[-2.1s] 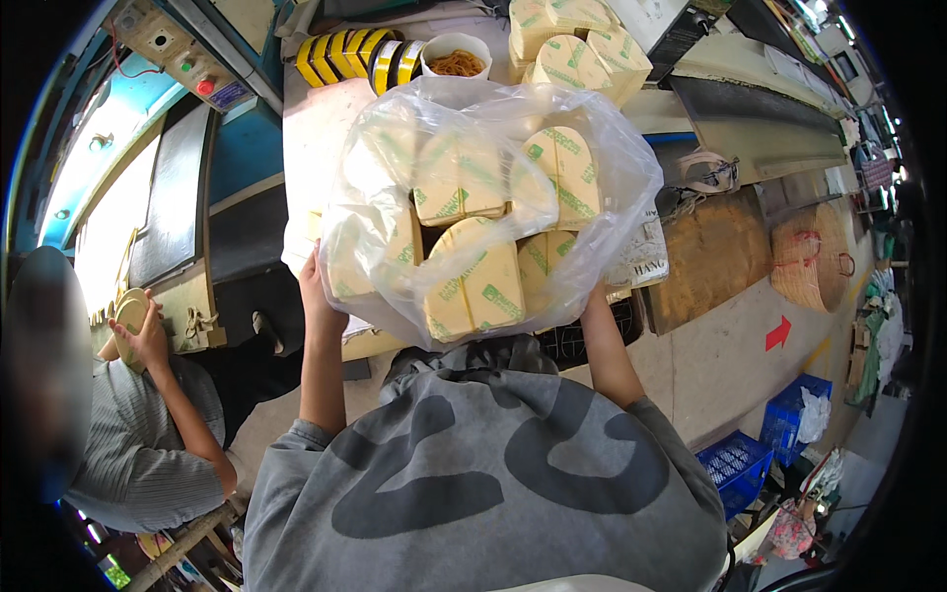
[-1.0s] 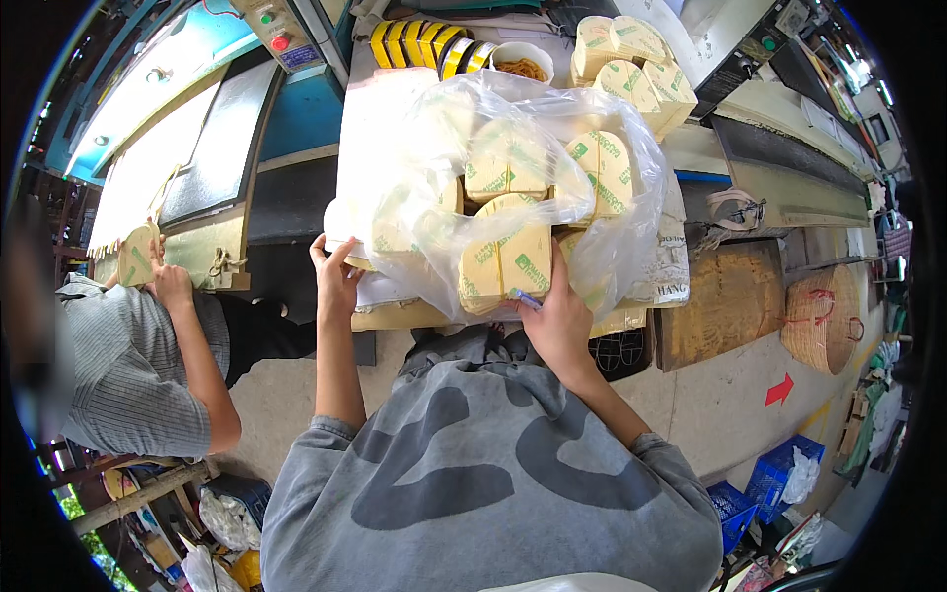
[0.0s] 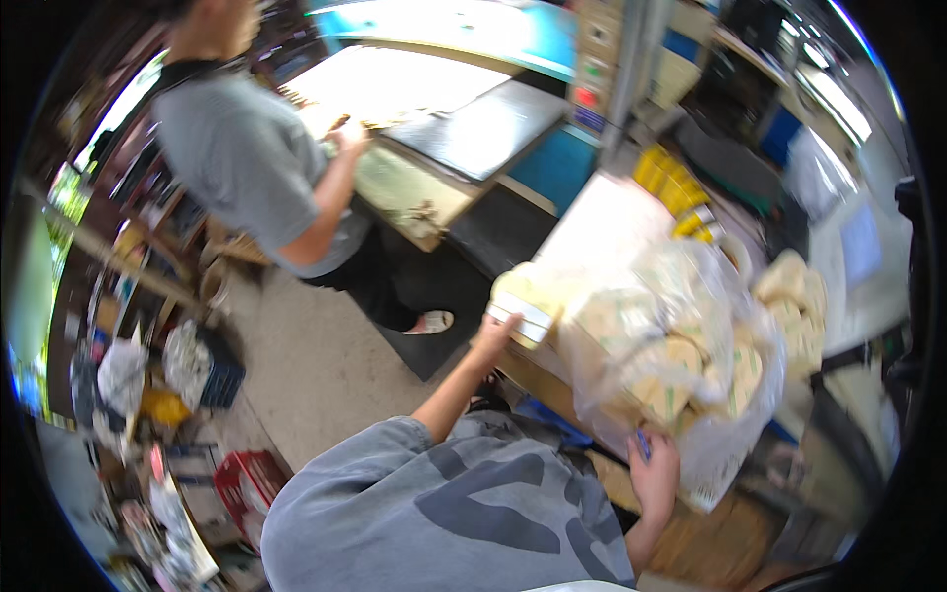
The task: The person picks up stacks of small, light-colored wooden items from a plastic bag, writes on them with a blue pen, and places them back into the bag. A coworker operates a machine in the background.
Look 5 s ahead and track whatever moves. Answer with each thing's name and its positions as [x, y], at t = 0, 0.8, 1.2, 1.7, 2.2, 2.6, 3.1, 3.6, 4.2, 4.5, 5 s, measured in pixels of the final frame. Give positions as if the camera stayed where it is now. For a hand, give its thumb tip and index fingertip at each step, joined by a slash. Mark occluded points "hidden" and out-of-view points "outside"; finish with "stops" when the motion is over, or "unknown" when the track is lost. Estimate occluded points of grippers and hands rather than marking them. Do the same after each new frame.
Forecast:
blue pen: [644, 444] [682, 410] [688, 403] [687, 405] [692, 411] [707, 464] [748, 517] hidden hidden hidden [738, 396]
beige stack with white label: [525, 303] [528, 304] [529, 305] [530, 306] [545, 293] [560, 259] [574, 270] stops
rubber-banded beige stack: [661, 380] [659, 380] [661, 380] [660, 385] [657, 392] [668, 427] [734, 462] [750, 427] [738, 387] [737, 390] [692, 361]
left hand: [516, 313]/[512, 298] [520, 312]/[517, 300] [522, 313]/[518, 301] [523, 315]/[516, 302] [540, 297]/[530, 270] [563, 241]/[551, 213] [559, 272]/[590, 264] [672, 333]/[692, 296] [665, 328]/[689, 295] [669, 328]/[693, 293] [548, 270]/[578, 248]
right hand: [633, 440]/[645, 434] [674, 409]/[666, 413] [675, 392]/[666, 395] [669, 399]/[669, 396] [670, 405]/[669, 400] [691, 455]/[680, 450] [749, 516]/[738, 476] [761, 471]/[751, 439] [763, 419]/[746, 391] [762, 424]/[743, 399] [725, 387]/[703, 388]

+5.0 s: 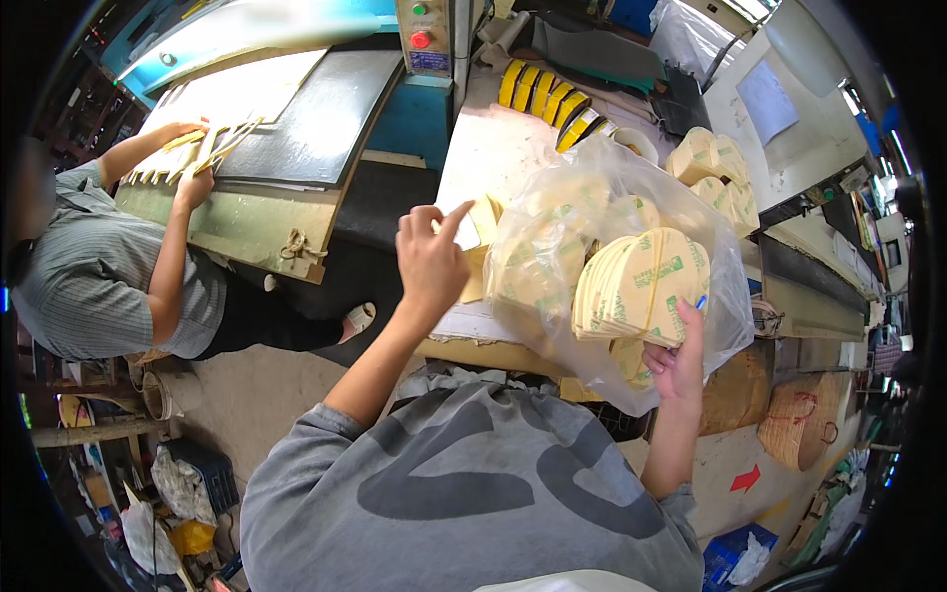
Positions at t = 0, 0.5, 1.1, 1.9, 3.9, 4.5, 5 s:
blue pen: [700, 303] [693, 306] [684, 312] [659, 305] [620, 393] [646, 368] [672, 297]
beige stack with white label: [476, 225] [476, 225] [476, 225] [476, 225] [470, 261] [462, 249] [460, 230]
rubber-banded beige stack: [641, 286] [633, 299] [620, 316] stops
left hand: [452, 248]/[475, 213] [490, 232]/[514, 216] [529, 272]/[548, 243] [526, 275]/[546, 244] [528, 255]/[568, 235] [488, 220]/[517, 206] [465, 225]/[464, 232]
right hand: [684, 300]/[661, 305] [681, 300]/[657, 304] [658, 298]/[637, 307] [635, 297]/[621, 308] [605, 386]/[615, 397] [640, 363]/[644, 349] [667, 305]/[669, 287]

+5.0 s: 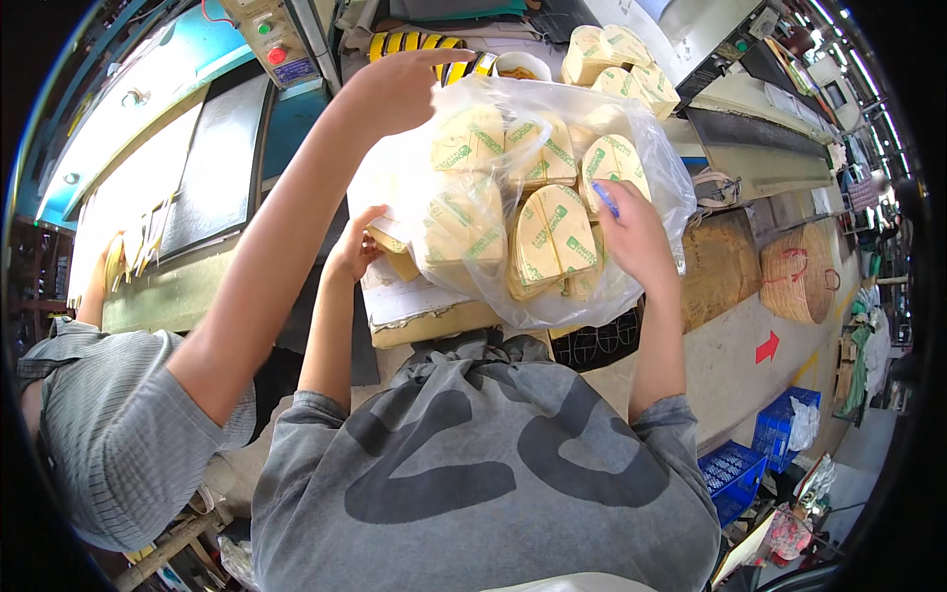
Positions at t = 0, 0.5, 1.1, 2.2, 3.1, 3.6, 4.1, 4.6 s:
blue pen: [605, 198] [567, 261] [381, 302] [428, 263] [409, 330] [415, 319] [422, 369] [439, 367]
beige stack with white label: [382, 215] [371, 238] [386, 292] [379, 314] [342, 286] [349, 283] [332, 282] [338, 285]
left hand: [380, 209]/[385, 216] [365, 250]/[356, 245] [412, 329]/[354, 282] [340, 345]/[363, 306] [318, 309]/[343, 273] [322, 308]/[352, 269] [311, 302]/[330, 270] [323, 301]/[337, 272]
right hand: [603, 209]/[599, 189] [551, 265]/[535, 247] [380, 326]/[380, 262] [415, 274]/[399, 268] [391, 336]/[384, 316] [398, 325]/[398, 317] [426, 364]/[404, 364] [444, 356]/[415, 353]

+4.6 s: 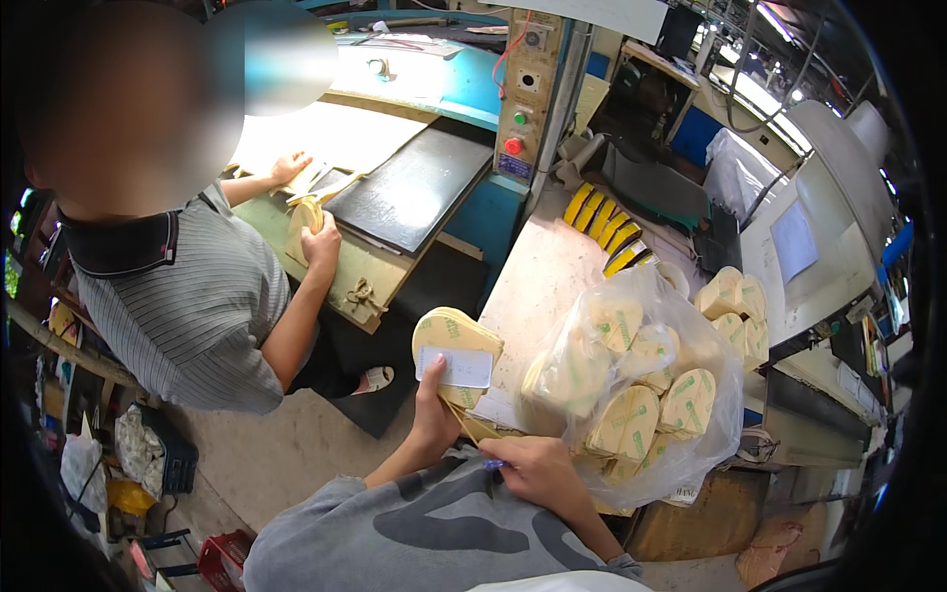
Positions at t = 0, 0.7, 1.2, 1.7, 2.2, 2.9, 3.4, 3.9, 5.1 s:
blue pen: [494, 465] [531, 481] [553, 389] [511, 394] [499, 392] [520, 406] [532, 395] [546, 381] [513, 492]
beige stack with white label: [456, 357] [440, 350] [488, 438] [476, 452] [469, 450] [466, 427] [475, 426] [454, 412] [483, 432]
left hand: [442, 360]/[461, 347] [417, 354]/[442, 334] [457, 434]/[489, 411] [462, 453]/[484, 431] [459, 451]/[484, 424] [414, 419]/[467, 390] [418, 424]/[469, 398] [434, 414]/[461, 382] [463, 422]/[483, 411]
right hand: [503, 460]/[485, 444] [533, 475]/[520, 465] [553, 399]/[541, 393] [521, 398]/[507, 393] [500, 403]/[497, 385] [506, 409]/[506, 406] [505, 405]/[506, 409] [539, 377]/[506, 363] [511, 496]/[498, 485]

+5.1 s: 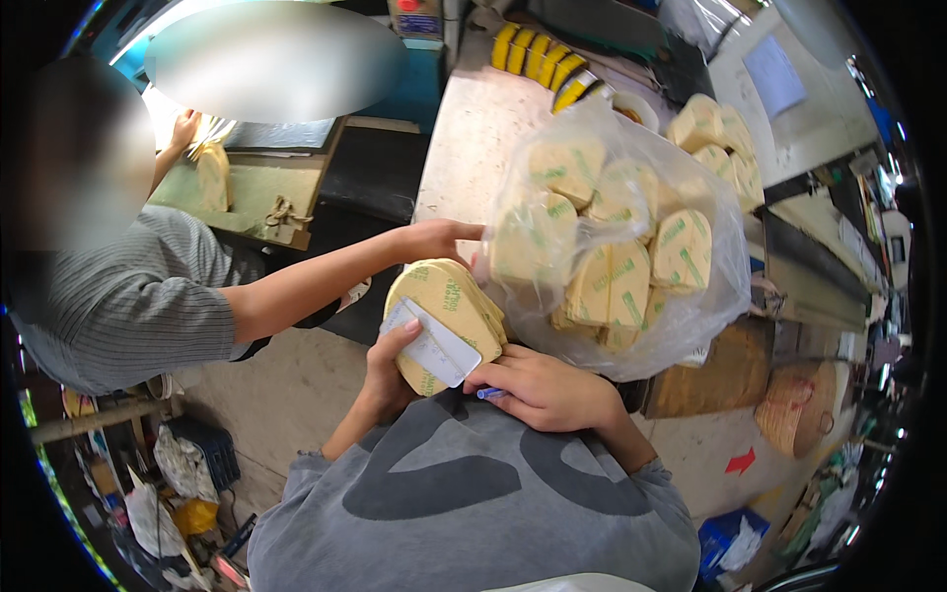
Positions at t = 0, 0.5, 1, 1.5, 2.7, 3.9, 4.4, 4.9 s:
blue pen: [490, 392] [526, 395] [646, 417] [518, 400] [538, 437] [556, 449] [540, 417] [509, 398]
beige stack with white label: [441, 326] [431, 317] [400, 352] [433, 454] [427, 415] [456, 408] stops
left hand: [411, 321]/[438, 299] [381, 314]/[420, 274] [341, 361]/[392, 315] [377, 447]/[433, 420] [367, 405]/[423, 383] [440, 420]/[439, 375] [475, 422]/[420, 379] [477, 417]/[429, 383]
right hand: [489, 398]/[471, 387] [521, 400]/[511, 383] [622, 419]/[603, 402] [520, 397]/[511, 348] [534, 428]/[515, 429] [541, 446]/[521, 413] [521, 419]/[506, 405] [498, 401]/[483, 401]

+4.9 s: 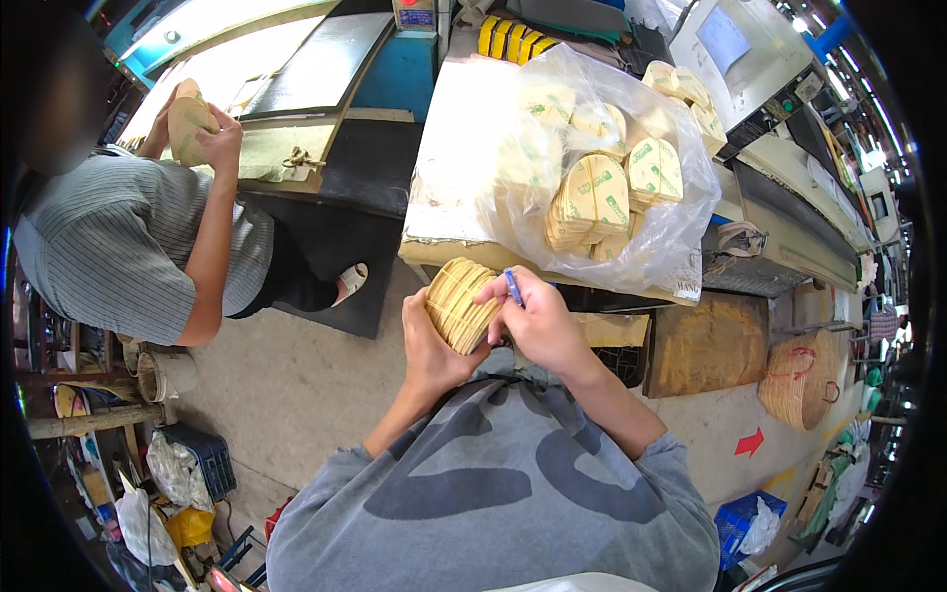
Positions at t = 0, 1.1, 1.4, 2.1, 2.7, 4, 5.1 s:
beige stack with white label: [465, 305] [492, 357] [488, 359] [499, 353] [490, 344] [671, 190] [654, 269]
thin stack of beige pieces: [189, 124] [189, 124] [189, 124] [189, 124] [189, 124] [189, 124] [459, 186]
left hand: [483, 331]/[434, 288] [446, 335]/[447, 327] [445, 317]/[441, 321] [469, 308]/[473, 306] [445, 289]/[455, 305] [428, 236]/[426, 198] [456, 228]/[468, 174]
right hand: [503, 294]/[489, 293] [511, 361]/[495, 313] [506, 367]/[489, 316] [520, 355]/[504, 319] [513, 341]/[495, 313] [710, 204]/[679, 197] [682, 262]/[671, 260]

